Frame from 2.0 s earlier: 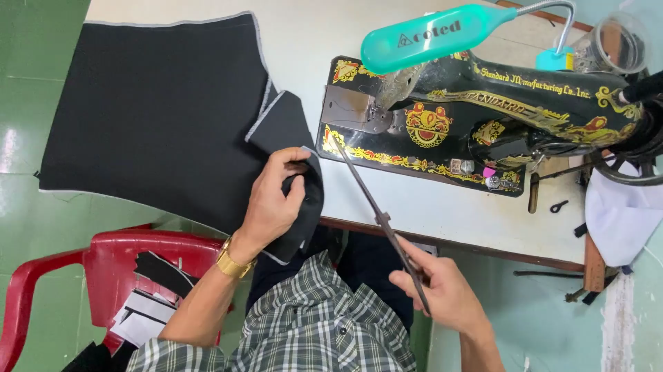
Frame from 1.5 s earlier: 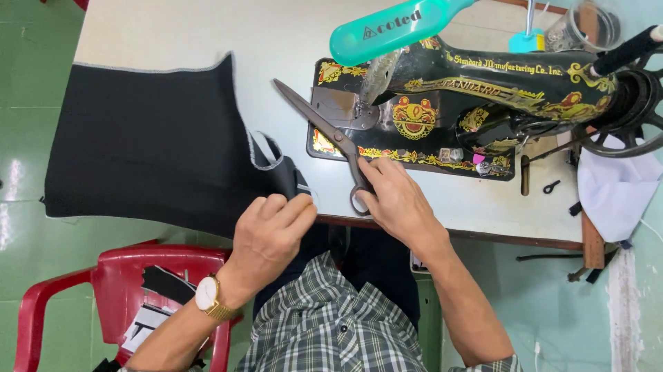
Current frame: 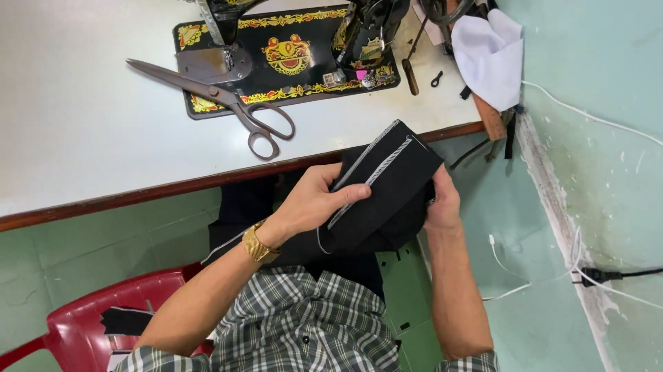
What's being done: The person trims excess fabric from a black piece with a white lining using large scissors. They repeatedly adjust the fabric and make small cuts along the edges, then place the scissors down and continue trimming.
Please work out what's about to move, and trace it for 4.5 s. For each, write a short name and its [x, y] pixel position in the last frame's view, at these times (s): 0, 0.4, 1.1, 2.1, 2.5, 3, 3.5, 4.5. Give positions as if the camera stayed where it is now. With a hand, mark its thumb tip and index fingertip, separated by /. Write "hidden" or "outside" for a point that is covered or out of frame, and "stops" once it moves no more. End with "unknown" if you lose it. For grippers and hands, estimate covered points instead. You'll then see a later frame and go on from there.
black fabric piece with white lining: [357, 207] [335, 211] [345, 219] [337, 208] [333, 211] [327, 221] [329, 227] [323, 227]
left hand: [367, 188]/[370, 182] [359, 174]/[373, 159] [363, 240]/[359, 244] [341, 222]/[341, 234] [336, 226]/[337, 232] [317, 226]/[348, 203] [345, 211]/[351, 208] [343, 200]/[343, 182]
right hand: [460, 165]/[406, 144] [411, 194]/[364, 173] [400, 265]/[394, 264] [381, 231]/[395, 237] [383, 220]/[401, 235] [377, 217]/[371, 215] [368, 224]/[364, 206] [356, 233]/[356, 209]

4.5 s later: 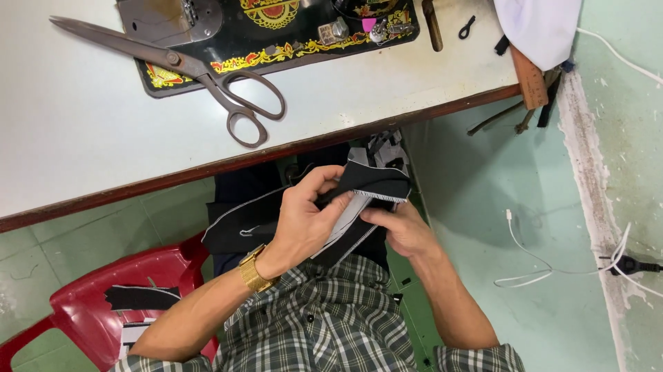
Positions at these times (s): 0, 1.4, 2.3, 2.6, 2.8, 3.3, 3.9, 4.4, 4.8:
black fabric piece with white lining: [326, 217] [324, 221] [331, 213] [332, 211] [335, 211] [336, 218] [346, 206] [345, 210] [345, 211]
left hand: [349, 192]/[349, 171] [354, 189]/[357, 189] [353, 184]/[354, 175] [339, 172]/[341, 171] [341, 173]/[346, 174] [357, 180]/[359, 184] [368, 199]/[352, 137] [350, 189]/[376, 170] [343, 196]/[363, 206]
right hand: [363, 216]/[362, 188] [377, 199]/[363, 181] [351, 208]/[362, 185] [358, 205]/[364, 189] [360, 208]/[412, 145] [362, 237]/[357, 210] [381, 214]/[385, 188] [375, 219]/[377, 189] [373, 218]/[374, 188]

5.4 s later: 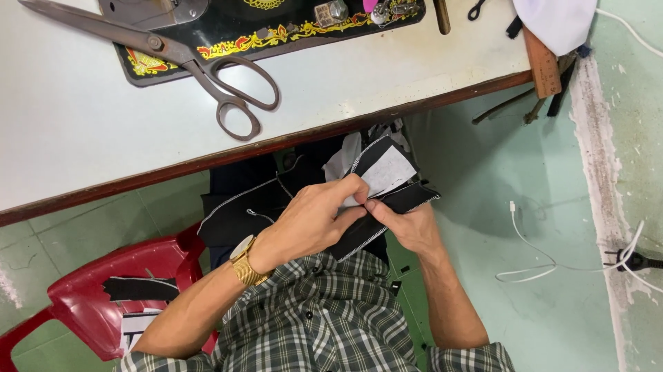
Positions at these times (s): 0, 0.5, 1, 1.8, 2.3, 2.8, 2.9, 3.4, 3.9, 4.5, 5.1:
black fabric piece with white lining: [337, 202] [338, 202] [336, 203] [335, 204] [327, 198] [316, 194] [315, 193] [319, 193] [315, 197] [312, 189] [314, 189]
left hand: [361, 212]/[363, 204] [356, 205]/[374, 211] [350, 214]/[374, 196] [343, 213]/[369, 198] [351, 216]/[368, 205] [349, 205]/[358, 193] [348, 203]/[358, 192] [354, 194]/[359, 189] [363, 191]/[352, 196] [361, 215]/[357, 210] [182, 69]/[124, 53]
right hand: [370, 210]/[370, 192] [370, 209]/[366, 196] [367, 215]/[364, 189] [365, 216]/[359, 191] [368, 210]/[353, 183] [351, 212]/[364, 192] [354, 205]/[361, 195] [363, 201]/[368, 199] [360, 238]/[359, 238] [371, 190]/[360, 226] [391, 187]/[393, 202]

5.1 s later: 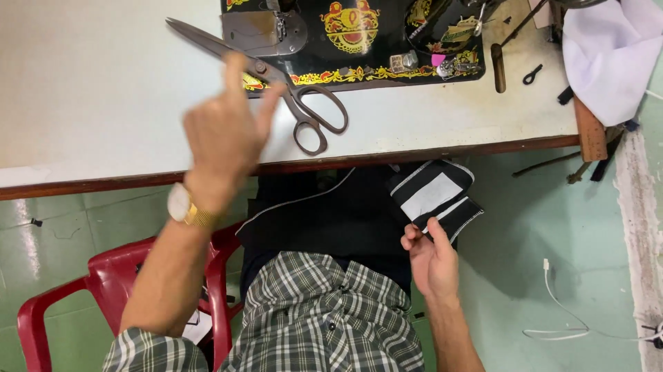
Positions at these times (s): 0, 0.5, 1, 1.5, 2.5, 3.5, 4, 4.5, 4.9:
large metal tailor's scissors: [261, 68] [237, 78] [331, 221] [323, 236] [321, 237] [316, 226] [254, 100] stops
black fabric piece with white lining: [357, 209] [374, 217] [382, 209] [374, 208] [370, 210] [370, 206] [365, 212] [378, 211] [376, 213]
left hand: [283, 87]/[244, 68] [223, 31]/[192, 5] [375, 221]/[375, 210] [395, 226]/[389, 224] [395, 231]/[386, 226] [383, 228]/[380, 214] [334, 121]/[336, 111] [398, 219]/[370, 203] [396, 206]/[366, 217]
right hand: [431, 220]/[430, 235] [440, 220]/[432, 221] [439, 219]/[419, 214] [425, 221]/[430, 206] [418, 233]/[429, 217] [419, 216]/[403, 211] [443, 229]/[426, 245] [427, 228]/[406, 246] [490, 270]/[452, 297]

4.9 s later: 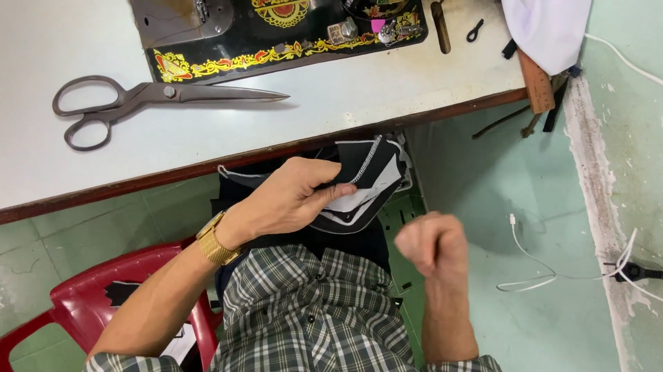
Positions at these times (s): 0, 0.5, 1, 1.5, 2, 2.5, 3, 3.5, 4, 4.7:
large metal tailor's scissors: [170, 92] [170, 92] [170, 92] [170, 92] [170, 92] [170, 92] [162, 111] [249, 245] [254, 239] [267, 233]
black fabric piece with white lining: [331, 196] [340, 204] [336, 198] [335, 204] [335, 205] [323, 199] [329, 199] [327, 202] [326, 207] [326, 211]
left hand: [350, 185]/[322, 202] [338, 190]/[345, 192] [356, 196]/[353, 178] [362, 204]/[360, 207] [368, 202]/[365, 206] [272, 135]/[285, 96] [229, 100]/[231, 97] [320, 233]/[314, 236] [326, 234]/[315, 238] [340, 238]/[321, 239]
right hand: [453, 232]/[423, 265] [381, 225]/[370, 189] [378, 205]/[376, 188] [377, 210]/[391, 157] [372, 217]/[373, 206] [386, 208]/[385, 203] [387, 208]/[383, 204] [386, 212]/[386, 199] [388, 222]/[389, 207] [381, 234]/[392, 205]

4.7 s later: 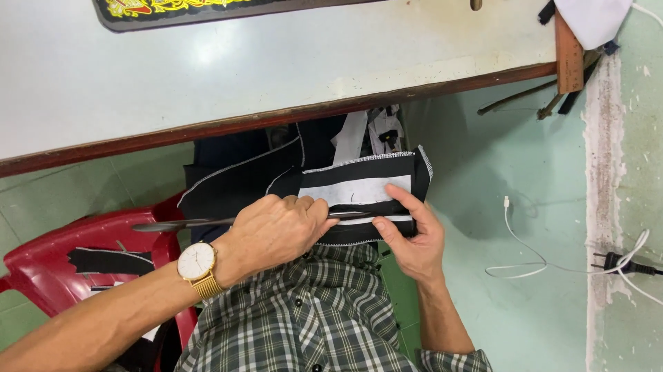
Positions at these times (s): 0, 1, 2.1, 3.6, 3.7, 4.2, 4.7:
large metal tailor's scissors: [249, 220] [253, 219] [230, 230] [263, 211] [263, 217] [250, 234] [253, 233]
black fabric piece with white lining: [316, 191] [320, 186] [308, 179] [296, 191] [306, 189] [313, 179] [313, 177]
left hand: [332, 225]/[310, 223] [334, 223]/[321, 206] [319, 203]/[316, 188] [335, 181]/[336, 184] [337, 182]/[327, 174] [321, 219]/[320, 201] [320, 219]/[317, 202]
right hand: [375, 219]/[390, 189] [369, 218]/[396, 192] [339, 206]/[363, 168] [341, 216]/[350, 189] [355, 209]/[367, 184] [369, 206]/[391, 184] [365, 209]/[386, 186]

